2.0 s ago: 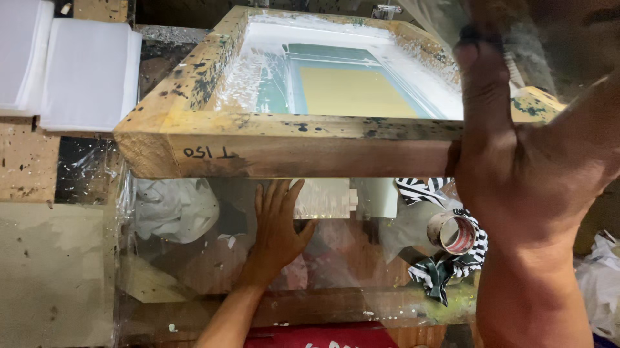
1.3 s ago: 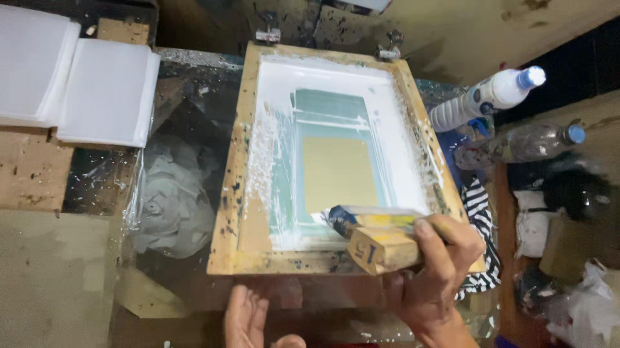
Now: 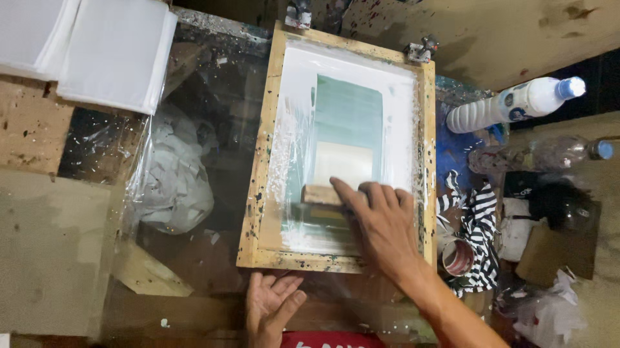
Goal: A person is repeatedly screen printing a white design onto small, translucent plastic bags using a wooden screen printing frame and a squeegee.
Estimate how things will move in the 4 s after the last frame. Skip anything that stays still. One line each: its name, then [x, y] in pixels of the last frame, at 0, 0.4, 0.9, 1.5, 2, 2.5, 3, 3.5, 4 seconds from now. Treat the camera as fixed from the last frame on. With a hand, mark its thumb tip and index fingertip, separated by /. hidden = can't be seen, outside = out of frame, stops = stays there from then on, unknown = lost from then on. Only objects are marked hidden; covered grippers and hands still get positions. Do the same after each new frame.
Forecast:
wooden squeegee: [344, 198] [351, 208] [344, 201] [365, 55] [352, 91] [350, 100] [341, 200] [335, 222] [347, 99]
left hand: [299, 298]/[274, 293] [295, 273]/[286, 261] [297, 275]/[287, 267] [297, 273]/[286, 269] [300, 273]/[284, 263] [300, 272]/[287, 259] [298, 273]/[285, 259] [299, 273]/[285, 272] [300, 274]/[283, 272]
right hand: [356, 213]/[338, 184] [358, 233]/[353, 192] [360, 229]/[340, 189] [365, 83]/[362, 37] [349, 113]/[348, 76] [351, 125]/[347, 84] [362, 219]/[335, 184] [350, 242]/[332, 209] [356, 130]/[346, 84]

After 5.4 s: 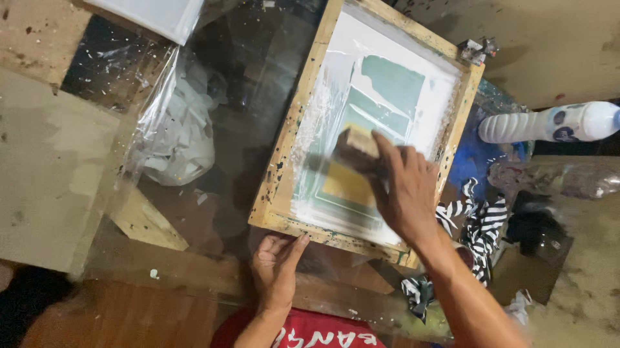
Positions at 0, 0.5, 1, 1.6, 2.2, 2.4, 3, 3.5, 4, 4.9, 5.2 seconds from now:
wooden screen printing frame: [370, 130] [371, 133] [369, 124] [369, 122] [366, 130] [369, 126] [368, 129] [376, 128] [506, 84] outside outside
wooden squeegee: [375, 157] [375, 141] [360, 196] [360, 196] [388, 105] [369, 189] [375, 140] [408, 99] outside outside outside
small translucent plastic bag: hidden hidden hidden hidden hidden hidden hidden hidden [392, 182] [356, 166] [362, 167]
left hand: [305, 244]/[295, 246] [306, 244]/[298, 243] [306, 245]/[298, 242] [308, 245]/[299, 235] [307, 245]/[298, 236] [307, 244]/[298, 236] [307, 247]/[299, 239] [309, 257]/[283, 263] [364, 150]/[349, 162] [354, 125]/[341, 129] [358, 132]/[348, 135]
right hand: [370, 179]/[377, 140] [371, 165]/[376, 127] [358, 217]/[358, 183] [359, 217]/[360, 184] [383, 130]/[392, 90] [369, 211]/[374, 173] [373, 163]/[378, 125] [402, 135]/[420, 83] outside outside outside

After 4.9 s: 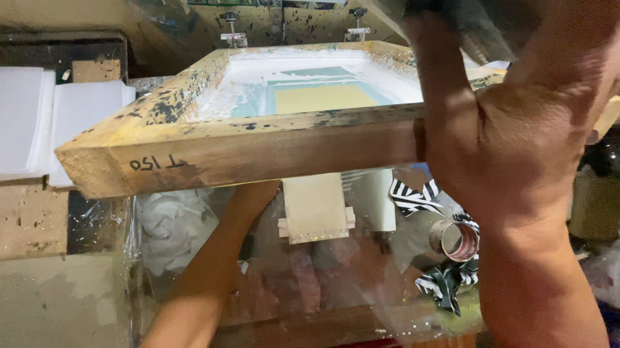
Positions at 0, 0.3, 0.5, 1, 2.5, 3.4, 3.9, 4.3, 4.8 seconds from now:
wooden screen printing frame: [320, 99] [328, 102] [330, 105] [330, 131] [326, 167] [307, 172] stops
wooden squeegee: [475, 29] [476, 34] [472, 36] [463, 72] [295, 114] [318, 253] [296, 120] [315, 222] [308, 211]
small translucent plastic bag: [315, 203] [316, 204] [318, 205] [247, 262] [115, 310] [115, 310] [115, 310] [115, 310] hidden
left hand: [292, 172]/[286, 179] [292, 180]/[289, 185] [289, 188]/[288, 192] [177, 250]/[172, 247] [311, 317]/[299, 299] [308, 321]/[291, 302] [308, 313]/[292, 304] [298, 297]/[293, 288] [296, 293]/[294, 289]
right hand: [430, 24]/outside [420, 39]/outside [409, 53]/outside [398, 92]/[554, 3] [309, 134]/[282, 102] [332, 285]/[309, 240] [311, 144]/[287, 110] [327, 241]/[306, 206] [321, 227]/[300, 200]

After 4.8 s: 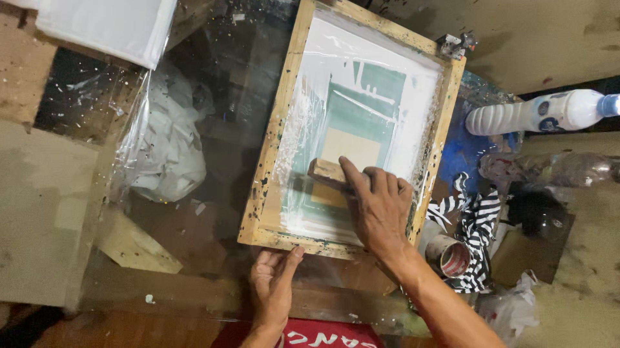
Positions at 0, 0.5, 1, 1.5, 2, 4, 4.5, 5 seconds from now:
wooden screen printing frame: [356, 133] [351, 138] [352, 131] [354, 134] [355, 136] hidden hidden [574, 113]
wooden squeegee: [349, 179] [368, 125] [350, 179] [348, 200] [361, 124] hidden hidden outside
small translucent plastic bag: hidden hidden hidden hidden hidden [388, 168] [363, 193] [132, 214]
left hand: [300, 255]/[295, 249] [300, 256]/[294, 246] [301, 255]/[296, 248] [302, 255]/[296, 247] [305, 258]/[299, 254] [352, 118]/[348, 107] [272, 155]/[272, 151] unknown
right hand: [354, 199]/[347, 164] [367, 154]/[366, 111] [353, 204]/[347, 168] [354, 223]/[344, 188] [361, 150]/[362, 109] unknown

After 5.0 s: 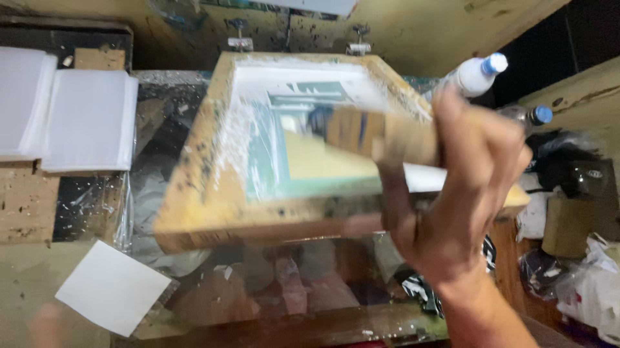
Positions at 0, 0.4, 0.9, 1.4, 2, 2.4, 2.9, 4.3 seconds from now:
wooden screen printing frame: [325, 130] [317, 163] [319, 171] [315, 168] [311, 168] [312, 170] stops
wooden squeegee: [387, 135] [342, 212] [293, 76] [313, 196] [311, 187] [302, 123] [310, 228] [299, 170]
right hand: [389, 161]/[454, 105] [359, 238]/[354, 194] [302, 100]/[277, 66] [327, 212]/[302, 184] [327, 204]/[303, 176] [312, 146]/[297, 112] [330, 245]/[301, 218] [309, 192]/[293, 163]

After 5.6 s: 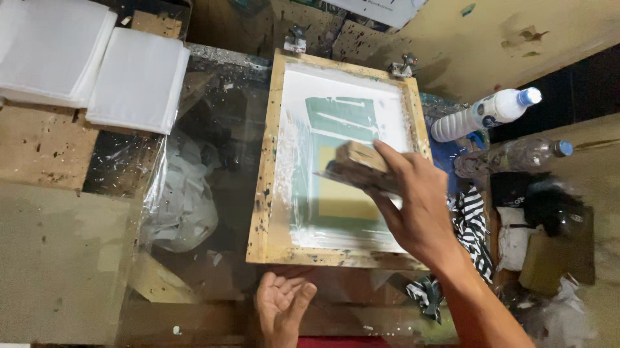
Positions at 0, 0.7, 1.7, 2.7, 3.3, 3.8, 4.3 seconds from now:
wooden screen printing frame: [344, 158] [385, 73] [373, 102] [344, 166] [342, 167] [342, 169] [341, 164]
wooden squeegee: [373, 169] [551, 22] [534, 35] [391, 210] [357, 77] [348, 176] [346, 233]
small translucent plastic bag: hidden [324, 195] [330, 205] [154, 252] hidden hidden hidden
left hand: [310, 288]/[280, 290] [313, 158]/[314, 150] [312, 182]/[313, 181] [281, 291]/[281, 282] unknown
right hand: [372, 192]/[381, 148] [526, 19]/outside [508, 68]/outside [392, 229]/[407, 199] [358, 101]/[352, 69] [355, 187]/[341, 164] [356, 257]/[339, 220]

